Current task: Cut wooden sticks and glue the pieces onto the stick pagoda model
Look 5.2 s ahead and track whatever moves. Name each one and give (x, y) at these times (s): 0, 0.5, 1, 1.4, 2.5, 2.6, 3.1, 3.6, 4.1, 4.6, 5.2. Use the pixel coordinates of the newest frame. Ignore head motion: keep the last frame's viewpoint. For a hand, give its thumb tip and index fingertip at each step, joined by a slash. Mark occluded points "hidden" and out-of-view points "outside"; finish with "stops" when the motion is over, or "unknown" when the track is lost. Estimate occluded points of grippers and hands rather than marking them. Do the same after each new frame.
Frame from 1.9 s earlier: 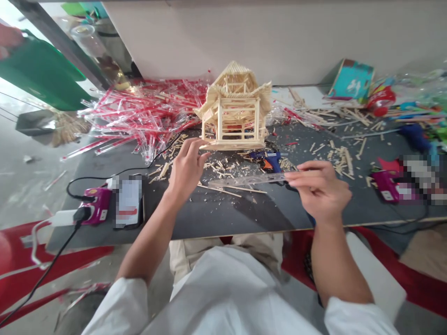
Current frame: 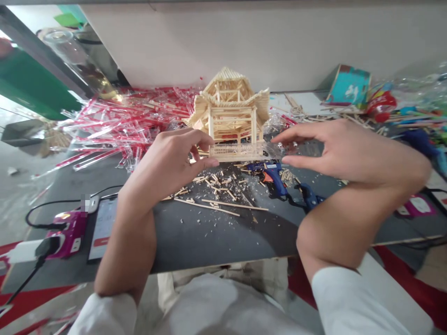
clear plastic ruler: (267, 149) (266, 150) (265, 150) (269, 150) (268, 150) (268, 150) (273, 152) (239, 205) (201, 214) (220, 224) (224, 220)
thin wooden stick: (235, 205) (235, 205) (235, 205) (235, 205) (235, 205) (235, 205) (235, 205) (235, 205) (235, 205) (231, 196) (227, 209)
left hand: (217, 161)/(213, 149) (216, 161)/(208, 148) (215, 159)/(208, 155) (217, 160)/(211, 159) (216, 159)/(210, 159) (217, 160)/(211, 158) (217, 160)/(210, 151) (208, 208)/(202, 197) (183, 173)/(185, 179) (203, 186)/(201, 187) (210, 187)/(211, 188)
right hand: (280, 161)/(272, 145) (283, 156)/(277, 145) (283, 157)/(276, 145) (281, 161)/(276, 146) (283, 159)/(278, 145) (282, 159)/(277, 145) (291, 162)/(288, 148) (257, 224)/(252, 208) (235, 200)/(232, 202) (237, 201)/(239, 204) (222, 208)/(226, 209)

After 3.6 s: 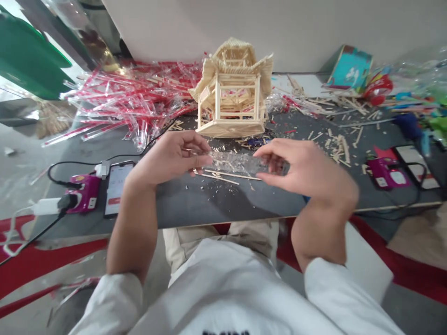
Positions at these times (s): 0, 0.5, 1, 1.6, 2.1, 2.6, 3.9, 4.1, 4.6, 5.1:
clear plastic ruler: (241, 162) (204, 181) (222, 189) (226, 184) (225, 184) (224, 185) (224, 180) stops
thin wooden stick: (234, 175) (234, 175) (232, 166) (229, 174) (227, 175) (226, 174) (226, 171) (225, 170) (225, 166) (225, 166)
left hand: (215, 160)/(209, 154) (191, 136)/(191, 145) (209, 149)/(206, 155) (215, 150)/(215, 156) (214, 150)/(214, 156) (213, 149)/(213, 156) (210, 145)/(209, 153) stops
right hand: (256, 175)/(252, 163) (236, 165)/(233, 169) (238, 170)/(239, 172) (225, 173)/(228, 174) (224, 174)/(228, 176) (221, 174)/(228, 176) (220, 171)/(224, 171) (221, 171)/(224, 169) (222, 169)/(226, 171) (223, 169)/(229, 171)

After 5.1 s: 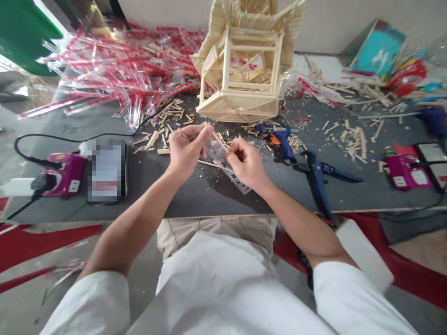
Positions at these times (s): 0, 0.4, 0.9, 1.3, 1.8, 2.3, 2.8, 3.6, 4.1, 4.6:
thin wooden stick: (228, 152) (230, 151) (236, 137) (234, 148) (233, 143) (250, 145) (251, 140) (248, 135) stops
dark blue cutting pliers: (317, 172) (317, 172) (317, 172) (317, 172) (317, 172) (319, 177) (332, 197) (245, 162) (241, 159) (239, 159)
left hand: (213, 125)/(212, 135) (214, 126)/(214, 135) (198, 121)/(189, 114) (226, 151)/(229, 153) (224, 148)/(226, 149) (224, 149)/(230, 145) (228, 151)/(231, 146) (223, 147)/(226, 144) (227, 150)/(224, 150) (225, 150)/(222, 150)
right hand: (227, 155)/(233, 158) (229, 156)/(234, 158) (245, 148)/(250, 152) (237, 158)/(244, 160) (244, 154)/(238, 148) (316, 189)/(344, 170) (330, 209)/(336, 215) (251, 173)/(245, 169) (247, 171)/(240, 167) (244, 172)/(239, 171)

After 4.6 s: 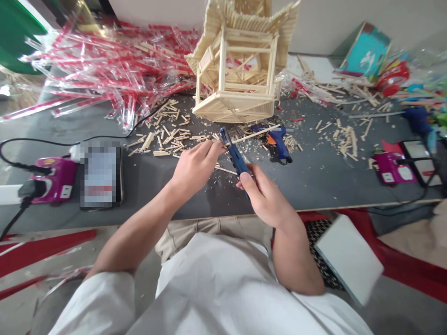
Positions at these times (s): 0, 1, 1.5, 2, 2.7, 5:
thin wooden stick: (244, 139) (240, 138) (234, 135) (207, 131) (210, 132) (221, 138)
dark blue cutting pliers: (237, 160) (232, 158) (230, 155) (240, 164) (257, 183) (335, 169)
left hand: (223, 151)/(220, 151) (220, 150)/(218, 152) (215, 149)/(216, 153) (205, 135)/(207, 133) (208, 136)/(211, 134) (218, 143)/(218, 144)
right hand: (242, 173)/(237, 172) (236, 168)/(236, 186) (233, 165)/(239, 186) (245, 173)/(254, 183) (262, 195)/(274, 183) unknown

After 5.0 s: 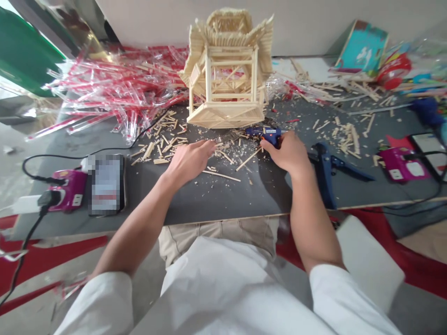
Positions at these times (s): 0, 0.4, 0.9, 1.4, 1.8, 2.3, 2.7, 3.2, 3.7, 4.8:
blue hot glue gun with orange trigger: hidden (270, 135) (285, 128) (333, 111) (279, 126) (269, 128) (269, 129) (272, 128) (263, 139) (263, 145)

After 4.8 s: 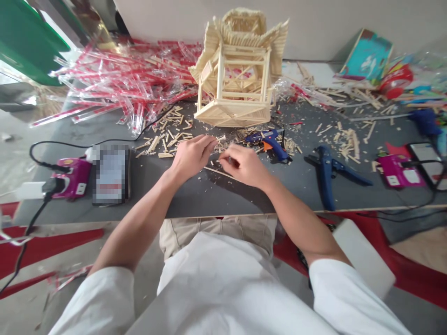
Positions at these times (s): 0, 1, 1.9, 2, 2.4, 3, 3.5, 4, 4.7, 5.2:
thin wooden stick: (218, 140) (226, 152) (227, 154) (227, 154) (227, 154) (228, 156) (228, 156) (228, 155) (216, 147) (219, 147)
short wooden stick piece: hidden (233, 147) (233, 152) (233, 152) (233, 153) (233, 154) (233, 154) (234, 153) (215, 135) (217, 131)
left hand: (215, 143)/(217, 143) (224, 154)/(227, 155) (224, 155)/(226, 158) (224, 156)/(226, 158) (224, 156)/(226, 158) (224, 156)/(227, 159) (225, 158)/(226, 160) (225, 157)/(230, 155) (216, 140)/(226, 151) (221, 140)/(226, 141)
right hand: (222, 160)/(221, 163) (236, 143)/(232, 147) (236, 148)/(231, 150) (236, 148)/(231, 150) (235, 149)/(230, 152) (236, 150)/(231, 155) (235, 151)/(232, 155) (244, 137)/(232, 145) (218, 163)/(218, 151) (215, 164)/(221, 165)

